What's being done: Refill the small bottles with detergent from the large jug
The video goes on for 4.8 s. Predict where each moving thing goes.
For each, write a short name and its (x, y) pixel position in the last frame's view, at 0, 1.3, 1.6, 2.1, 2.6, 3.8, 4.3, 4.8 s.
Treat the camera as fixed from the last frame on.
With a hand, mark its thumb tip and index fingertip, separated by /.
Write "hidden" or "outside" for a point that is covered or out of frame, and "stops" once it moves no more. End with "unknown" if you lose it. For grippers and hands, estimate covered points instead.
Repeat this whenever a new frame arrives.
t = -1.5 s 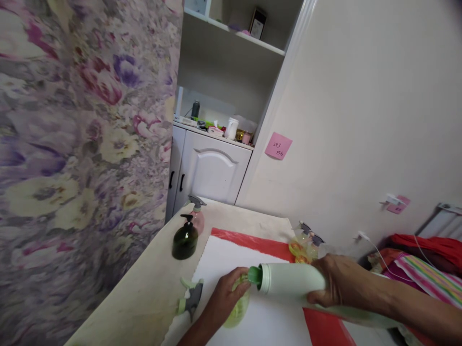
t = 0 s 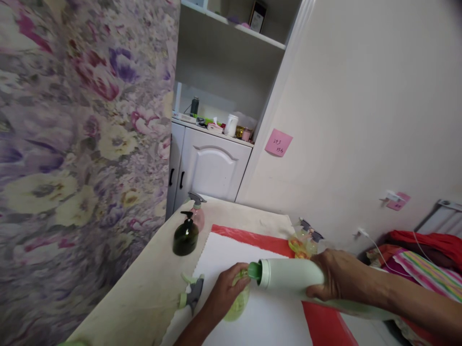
large pale green detergent jug: (313, 283) (314, 283) (314, 283) (314, 282) (314, 282) (316, 296) (270, 248) (264, 252)
left hand: (250, 278)/(255, 273) (250, 277)/(255, 273) (250, 278)/(255, 273) (249, 277)/(254, 272) (250, 278)/(254, 272) (245, 273)/(252, 269) (243, 286)/(249, 271) (243, 289)/(248, 274)
right hand: (310, 291)/(316, 281) (312, 292)/(316, 283) (311, 291)/(316, 283) (311, 290)/(316, 282) (311, 291)/(315, 282) (313, 276)/(319, 283) (287, 243)/(290, 264) (280, 255)/(279, 265)

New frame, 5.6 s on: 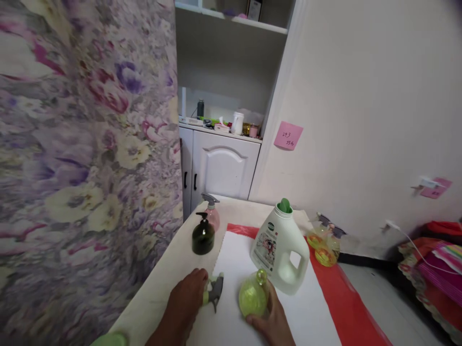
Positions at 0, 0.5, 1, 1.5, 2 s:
small translucent yellow-green bottle: (253, 296) (268, 311) (274, 329) stops
grey and green spray trigger head: (214, 290) (214, 290) (213, 281) (243, 259) (296, 274)
left hand: (205, 279)/(209, 285) (202, 304)/(212, 292) (203, 298)/(211, 283) (252, 285)/(242, 262) (329, 303)/(302, 272)
right hand: (252, 316)/(261, 277) (266, 330)/(275, 293) outside/(282, 307) outside/(282, 304) outside/(285, 306)

